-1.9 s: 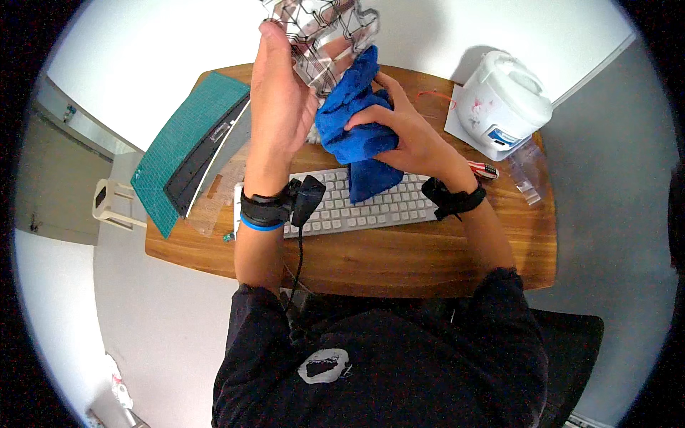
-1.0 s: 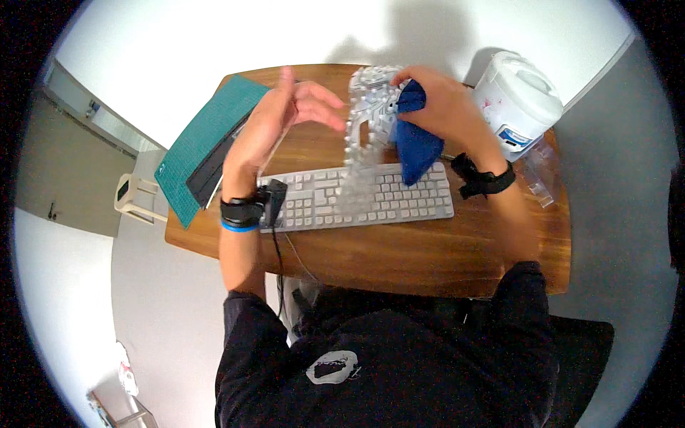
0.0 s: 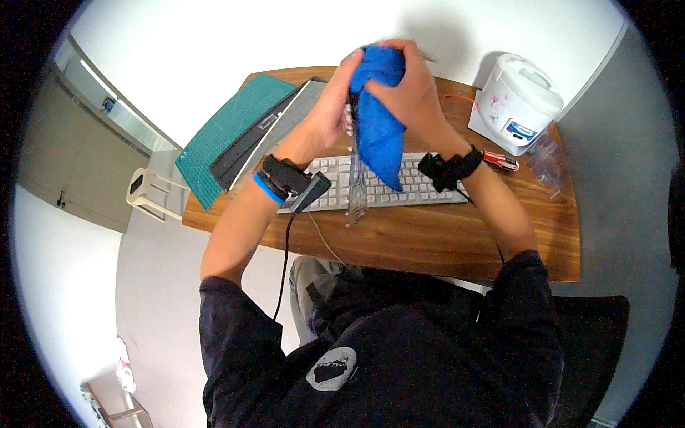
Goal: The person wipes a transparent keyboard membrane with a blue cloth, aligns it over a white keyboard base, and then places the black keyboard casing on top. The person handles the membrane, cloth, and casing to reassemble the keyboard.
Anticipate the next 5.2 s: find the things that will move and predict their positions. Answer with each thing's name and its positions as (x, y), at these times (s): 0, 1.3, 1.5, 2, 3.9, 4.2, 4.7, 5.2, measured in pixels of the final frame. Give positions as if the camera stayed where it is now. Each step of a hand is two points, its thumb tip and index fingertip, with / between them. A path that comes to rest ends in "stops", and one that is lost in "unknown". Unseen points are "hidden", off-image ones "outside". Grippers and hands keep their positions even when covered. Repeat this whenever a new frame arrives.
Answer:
blue cloth: (380, 107) (412, 125) (409, 128) (361, 142) (331, 91) (300, 102) (392, 101) (343, 126)
transparent keyboard membrane with circuit traces: (354, 128) (355, 135) (343, 145) (326, 157) (322, 137) (320, 145) (340, 131) (332, 147)
left hand: (362, 56)/(374, 65) (356, 150)/(350, 104) (316, 163)/(321, 141) (309, 156)/(310, 152) (311, 155)/(305, 149) (312, 153)/(308, 147) (311, 157)/(304, 153) (309, 156)/(303, 152)
right hand: (368, 79)/(388, 44) (409, 95)/(406, 64) (400, 106)/(394, 73) (348, 134)/(332, 117) (344, 96)/(321, 79) (323, 106)/(295, 91) (402, 93)/(391, 77) (353, 114)/(336, 101)

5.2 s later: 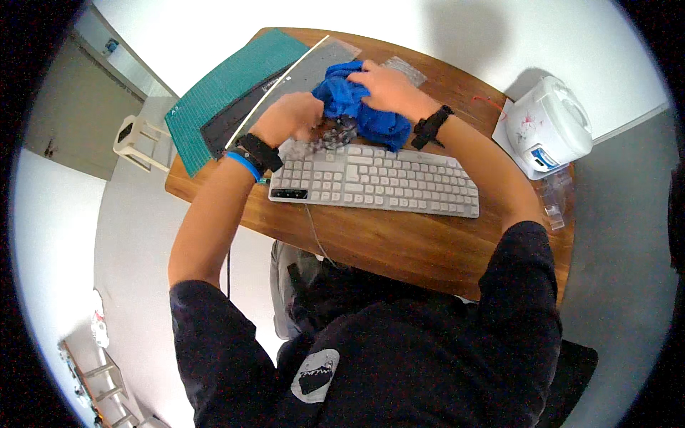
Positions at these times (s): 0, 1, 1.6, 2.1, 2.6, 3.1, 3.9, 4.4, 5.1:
blue cloth: (359, 105) (419, 69) (431, 74) (431, 88) (443, 122) (450, 124) (441, 123) (436, 118) (434, 114)
transparent keyboard membrane with circuit traces: (342, 126) (355, 113) (358, 110) (355, 109) (370, 97) (407, 109) (435, 74) (351, 102) (349, 104)
left hand: (315, 132)/(308, 126) (317, 136)/(314, 124) (317, 132)/(312, 123) (316, 129)/(314, 122) (348, 113)/(341, 106) (390, 102)/(421, 87) (432, 62)/(437, 49) (369, 77)/(355, 56) (336, 123)/(346, 106)
right hand: (372, 94)/(357, 75) (432, 61)/(421, 41) (447, 75)/(436, 55) (453, 88)/(440, 69) (471, 134)/(464, 109) (466, 134)/(460, 108) (467, 129)/(458, 106) (466, 126)/(457, 105) (447, 121)/(450, 95)

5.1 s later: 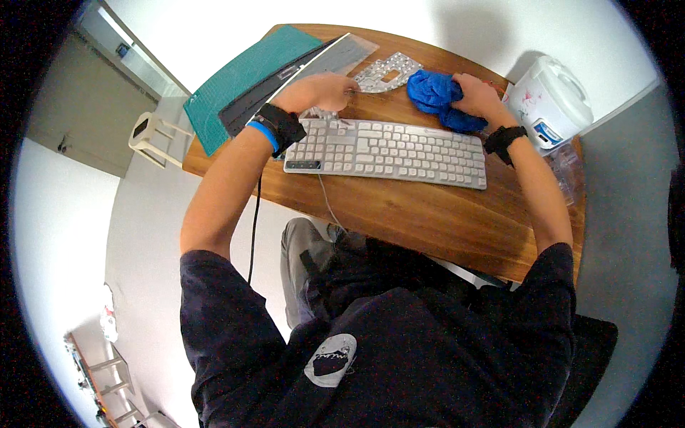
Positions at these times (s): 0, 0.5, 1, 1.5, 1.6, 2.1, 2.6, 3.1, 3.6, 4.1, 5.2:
blue cloth: (439, 97) (403, 81) (433, 80) (365, 79) (387, 75) (381, 100) (434, 70) (446, 74) (456, 86) stops
transparent keyboard membrane with circuit traces: (358, 88) (353, 107) (360, 99) (356, 110) (360, 105) (345, 122) (364, 104) (366, 103) (363, 101) (372, 98) (345, 109)
left hand: (346, 104)/(355, 91) (356, 123)/(351, 115) (357, 122)/(355, 118) (353, 123)/(345, 118) (353, 124)/(346, 118) (350, 130)/(349, 118) (350, 130)/(354, 117) (351, 129)/(351, 114) (348, 130)/(354, 116) (347, 119)/(363, 109) (279, 147)/(269, 124)
right hand: (451, 104)/(452, 80) (413, 75)/(394, 46) (438, 66)/(426, 56) (384, 76)/(366, 64) (398, 66)/(384, 55) (394, 91)/(370, 79) (445, 63)/(430, 49) (457, 73)/(447, 66) (454, 109)/(451, 82) (429, 120)/(417, 98) (410, 91)/(418, 68)

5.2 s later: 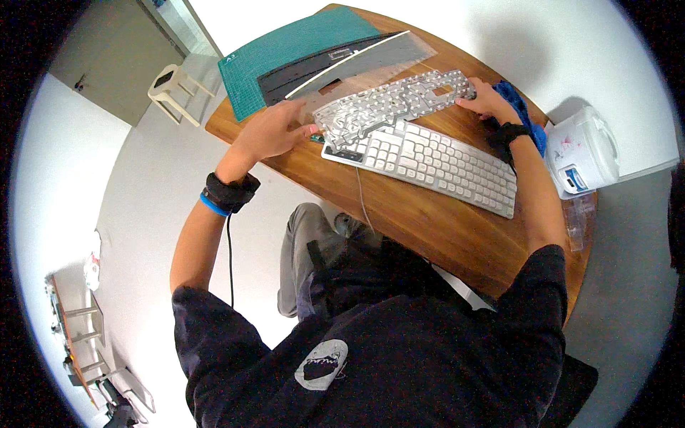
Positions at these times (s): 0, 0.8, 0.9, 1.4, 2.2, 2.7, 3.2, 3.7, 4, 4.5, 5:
transparent keyboard membrane with circuit traces: (391, 105) (382, 93) (374, 95) (376, 94) (372, 92) (368, 82) (377, 81) (413, 63) (412, 57) (388, 67) (380, 62)
clear plastic sheet with cream edge: (362, 70) (362, 70) (362, 70) (362, 70) (360, 58) (363, 47) (365, 40) (361, 49) (362, 64) (368, 62) (379, 60)
left hand: (318, 128)/(311, 101) (309, 99)/(307, 87) (301, 102)/(298, 91) (303, 104)/(298, 94) (301, 103)/(300, 90) (303, 75)/(308, 72) (304, 68)/(310, 64) (307, 79)/(312, 68) (301, 83)/(308, 74) (308, 86)/(319, 64) (324, 107)/(329, 83)
right hand: (455, 102)/(467, 81) (457, 102)/(467, 82) (454, 96)/(465, 80) (451, 89)/(455, 75) (446, 81)/(446, 72) (450, 86)/(449, 78) (454, 81)/(456, 77) (490, 61)/(488, 51) (486, 63)/(481, 51) (451, 71)/(440, 63) (433, 158)/(411, 105)

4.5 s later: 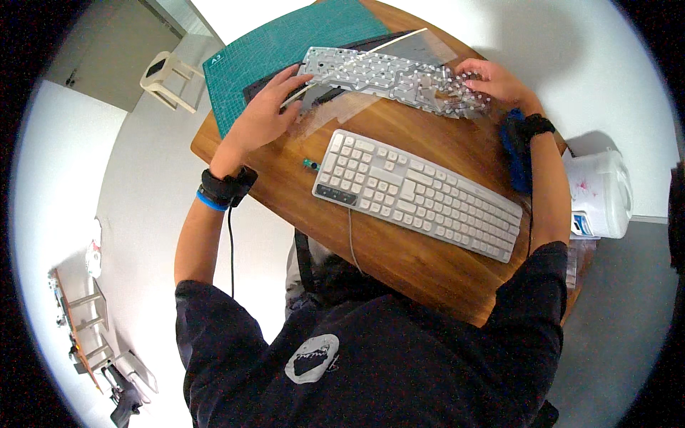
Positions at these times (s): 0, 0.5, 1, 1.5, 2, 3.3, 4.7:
transparent keyboard membrane with circuit traces: (394, 78) (382, 88) (382, 88) (382, 88) (349, 112) (324, 107) (342, 69)
white keyboard: (418, 194) (418, 194) (424, 189) (434, 187) (431, 199) stops
clear plastic sheet with cream edge: (369, 78) (383, 75) (381, 79) (372, 83) (353, 96) (321, 106) (292, 144)
left hand: (298, 100)/(312, 74) (317, 124)/(324, 94) (306, 133)/(320, 97) (282, 135)/(300, 105) (264, 143)/(260, 100) (226, 140)/(221, 116) outside
right hand: (467, 83)/(455, 72) (435, 193)/(416, 132) (434, 227)/(410, 162) (453, 218)/(430, 166) (445, 128)/(445, 92) (425, 62)/(422, 55) (380, 92)/(362, 72)

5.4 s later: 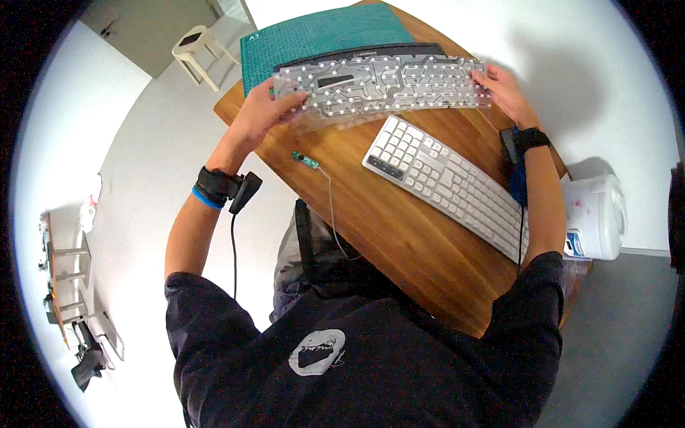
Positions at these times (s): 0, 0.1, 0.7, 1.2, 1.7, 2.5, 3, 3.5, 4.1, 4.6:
blue cloth: (518, 177) (518, 177) (518, 177) (518, 177) (518, 177) (539, 166) (546, 130) (343, 88) (423, 81) (448, 86)
transparent keyboard membrane with circuit traces: (382, 86) (379, 92) (391, 97) (416, 98) (447, 150) (434, 140) stops
clear plastic sheet with cream edge: (369, 102) (369, 102) (371, 91) (402, 90) (437, 91) (390, 74) (366, 69) (335, 75) (334, 72) (351, 67)
left hand: (302, 92)/(302, 89) (298, 104)/(294, 105) (301, 102)/(293, 104) (325, 79)/(317, 77) (353, 102)/(352, 82) (323, 113)/(325, 70) (330, 108)/(321, 62) (326, 118)/(316, 67) (329, 117)/(318, 66) (332, 116)/(338, 80)
right hand: (474, 72)/(468, 73) (459, 73)/(459, 75) (466, 85)/(468, 90) (503, 102)/(503, 100) (529, 142)/(535, 130) (543, 146)/(548, 137) (565, 115)/(571, 97) (365, 81)/(349, 60) (426, 56)/(414, 43) (450, 58)/(452, 36)

